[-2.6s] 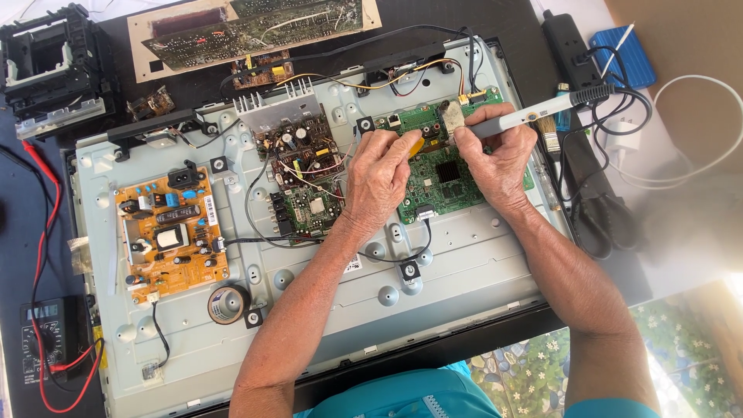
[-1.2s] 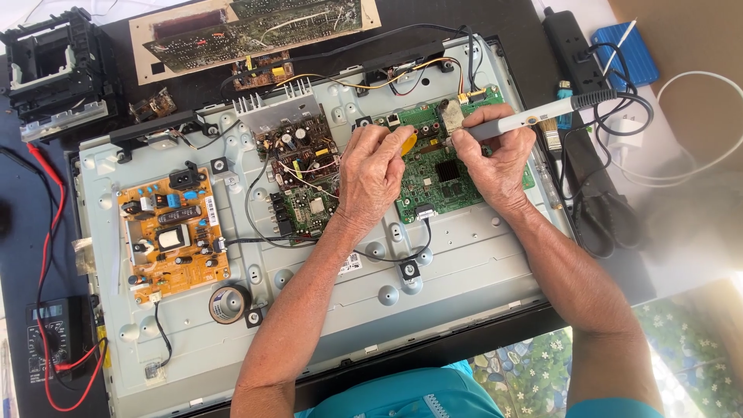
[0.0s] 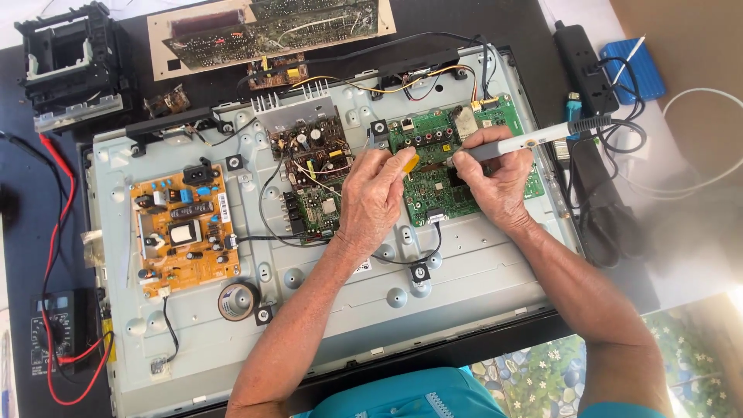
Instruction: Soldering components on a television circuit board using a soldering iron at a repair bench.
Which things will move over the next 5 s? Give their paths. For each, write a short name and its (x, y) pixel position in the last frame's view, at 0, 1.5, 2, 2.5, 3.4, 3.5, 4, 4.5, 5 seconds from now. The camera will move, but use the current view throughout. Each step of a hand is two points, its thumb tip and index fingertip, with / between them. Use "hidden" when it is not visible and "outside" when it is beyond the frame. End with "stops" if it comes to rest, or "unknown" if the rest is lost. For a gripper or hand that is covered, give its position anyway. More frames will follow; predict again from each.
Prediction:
small yellow-handled tool: (411, 163) (413, 167) (414, 169) (417, 172) (418, 174) (418, 175) (426, 183) stops
left hand: (395, 169)/(412, 148) (401, 173)/(414, 155) (401, 174)/(415, 156) (404, 178)/(419, 160) (405, 180)/(419, 163) (405, 180)/(419, 163) (412, 186)/(429, 172) stops
right hand: (455, 151)/(467, 145) (458, 150)/(470, 145) (458, 150)/(471, 147) (462, 151)/(473, 147) (463, 153)/(476, 149) (463, 153)/(476, 149) (469, 154)/(480, 150) stops

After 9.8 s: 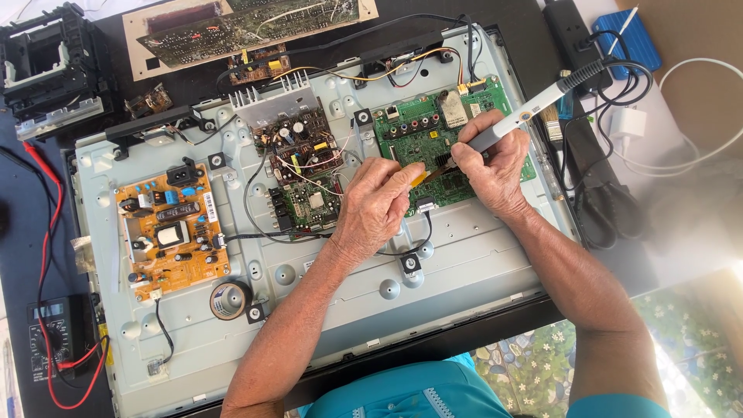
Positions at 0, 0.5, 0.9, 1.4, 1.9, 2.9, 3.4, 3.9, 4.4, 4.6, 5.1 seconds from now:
right hand: (458, 142)/(469, 139) (457, 143)/(468, 140) (455, 143)/(466, 138) (451, 146)/(461, 142) (452, 145)/(462, 141) (450, 147)/(460, 142) (450, 146)/(460, 143) (448, 149)/(457, 143) stops

